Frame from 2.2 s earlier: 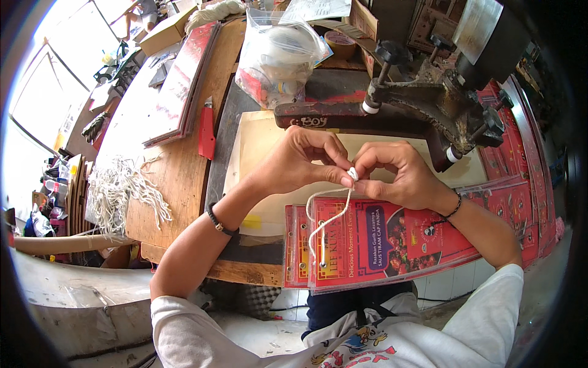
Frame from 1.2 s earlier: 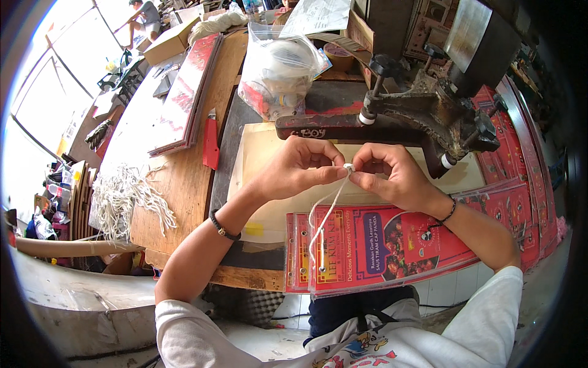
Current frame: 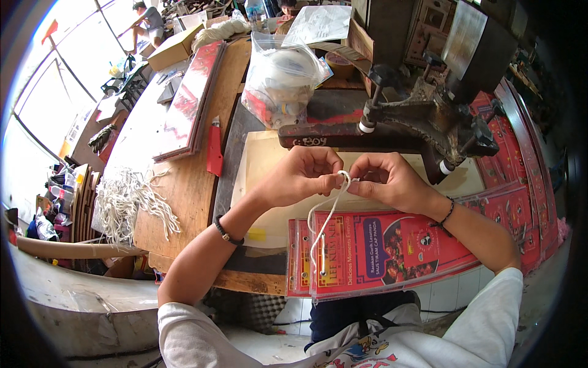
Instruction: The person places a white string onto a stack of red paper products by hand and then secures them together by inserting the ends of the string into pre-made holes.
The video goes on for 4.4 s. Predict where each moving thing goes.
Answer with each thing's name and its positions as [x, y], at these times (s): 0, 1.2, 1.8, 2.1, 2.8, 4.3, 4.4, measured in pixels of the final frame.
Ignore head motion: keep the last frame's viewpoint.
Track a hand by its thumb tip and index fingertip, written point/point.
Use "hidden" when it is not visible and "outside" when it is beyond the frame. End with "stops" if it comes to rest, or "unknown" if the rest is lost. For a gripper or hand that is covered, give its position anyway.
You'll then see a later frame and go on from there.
white string: [333, 206] [328, 201] [334, 205] [332, 203] [335, 210] [343, 181] [343, 184]
left hand: [342, 182]/[337, 179] [346, 176]/[354, 183] [345, 183]/[349, 188] [345, 188]/[348, 189] [346, 177]/[352, 186] [339, 190]/[343, 188] [340, 195]/[341, 192]
right hand: [350, 190]/[348, 182] [363, 164]/[361, 156] [367, 156]/[367, 151] [358, 169]/[357, 162] [361, 180]/[358, 170] [364, 167]/[361, 157] [364, 167]/[361, 157]

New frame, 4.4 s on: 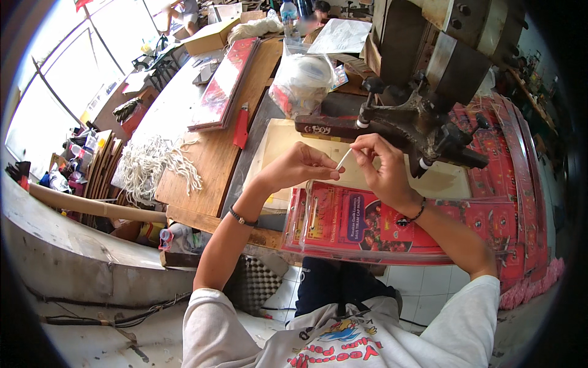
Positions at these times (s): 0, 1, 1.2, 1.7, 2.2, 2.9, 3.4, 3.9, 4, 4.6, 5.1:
white string: [339, 166] [313, 181] [310, 188] [298, 195] [303, 199] [300, 199] [302, 198] [304, 185] [305, 184] [300, 201] [299, 199]
left hand: [336, 173]/[338, 173] [335, 165]/[331, 166] [334, 169]/[332, 171] [309, 159]/[315, 167] [301, 173]/[303, 175] [293, 172]/[302, 170] [297, 174]/[301, 171] [300, 181]/[298, 174] [303, 181]/[301, 173] [300, 178]/[303, 170] [292, 175]/[301, 174]
right hand: [356, 153]/[355, 146] [344, 171]/[342, 164] [344, 183]/[345, 176] [315, 176]/[316, 167] [309, 173]/[308, 169] [306, 174]/[300, 167] [305, 174]/[299, 166] [309, 175]/[308, 172] [309, 173]/[310, 170] [307, 179]/[305, 175] [306, 183]/[306, 177]

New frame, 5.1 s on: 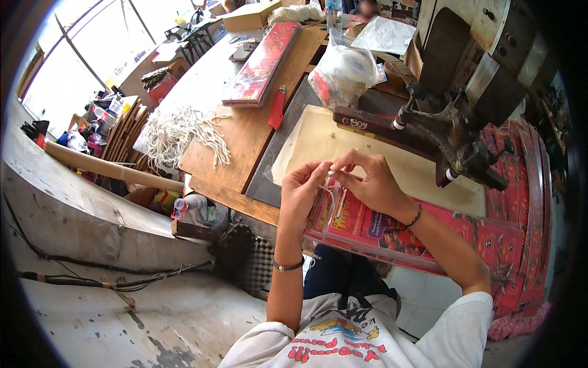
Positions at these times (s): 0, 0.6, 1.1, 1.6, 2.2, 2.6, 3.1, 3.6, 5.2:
white string: [330, 189] [332, 189] [334, 190] [331, 193] [318, 193] [340, 202] [340, 202] [340, 202] [395, 306]
red printed hanger card: [413, 235] [413, 235] [413, 235] [413, 235] [413, 235] [413, 235] [413, 235] [419, 228] [467, 331]
left hand: [324, 163]/[331, 164] [331, 170]/[334, 161] [328, 172]/[331, 162] [323, 173]/[320, 172] [256, 174]/[264, 151] [336, 179]/[334, 171] [335, 179]/[336, 176] [334, 181]/[335, 171] [322, 184]/[321, 173]
right hand: [336, 173]/[337, 167] [339, 167]/[340, 165] [336, 173]/[336, 168] [329, 181]/[328, 172] [327, 181]/[323, 160] [419, 165]/[404, 120] [498, 263]/[527, 221] [479, 230]/[491, 218] unknown

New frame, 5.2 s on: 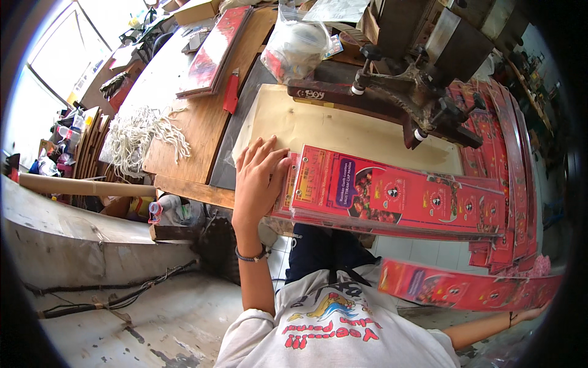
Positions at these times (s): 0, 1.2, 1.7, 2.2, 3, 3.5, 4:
red printed hanger card: [464, 291] [556, 232] [532, 174] [525, 162] stops
left hand: [285, 161]/[283, 151] [283, 163]/[281, 151] [285, 162]/[283, 152] [285, 163]/[283, 152] [280, 157]/[280, 150] [238, 146]/[235, 136] [187, 151]/[182, 151]

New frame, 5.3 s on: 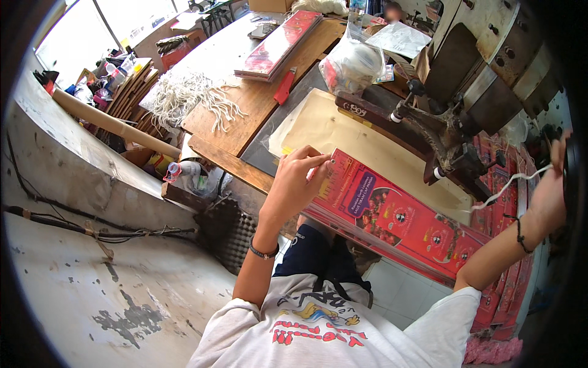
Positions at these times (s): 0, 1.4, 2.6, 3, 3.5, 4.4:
white string: [510, 182] [339, 153] [338, 163] [327, 162] [339, 155] [335, 152]
left hand: [328, 166]/[329, 156] [342, 174]/[344, 155] [255, 134]/[260, 133] [301, 163]/[298, 156] [319, 181]/[308, 177] [328, 212]/[320, 177]

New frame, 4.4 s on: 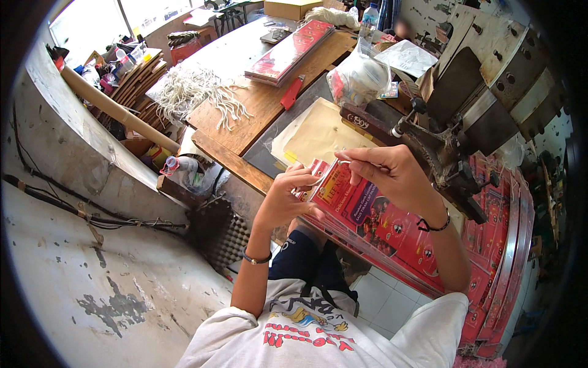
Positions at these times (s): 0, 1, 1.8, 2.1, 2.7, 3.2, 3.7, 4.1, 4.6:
white string: [336, 160] [330, 175] [320, 181] [320, 180] [297, 159] [313, 167] [306, 165] [305, 164] [308, 171]
left hand: [324, 218]/[319, 183] [323, 216]/[318, 181] [319, 215]/[319, 183] [310, 211]/[320, 191] [290, 160]/[292, 156] [304, 163]/[301, 159] [289, 154]/[295, 155] [282, 146]/[288, 146] [286, 162]/[296, 165]
right hand: [352, 168]/[341, 154] [344, 189]/[343, 181] [338, 195]/[336, 188] [330, 196]/[330, 189] [321, 189]/[315, 169] [326, 173]/[323, 166] [328, 168]/[325, 166] stops

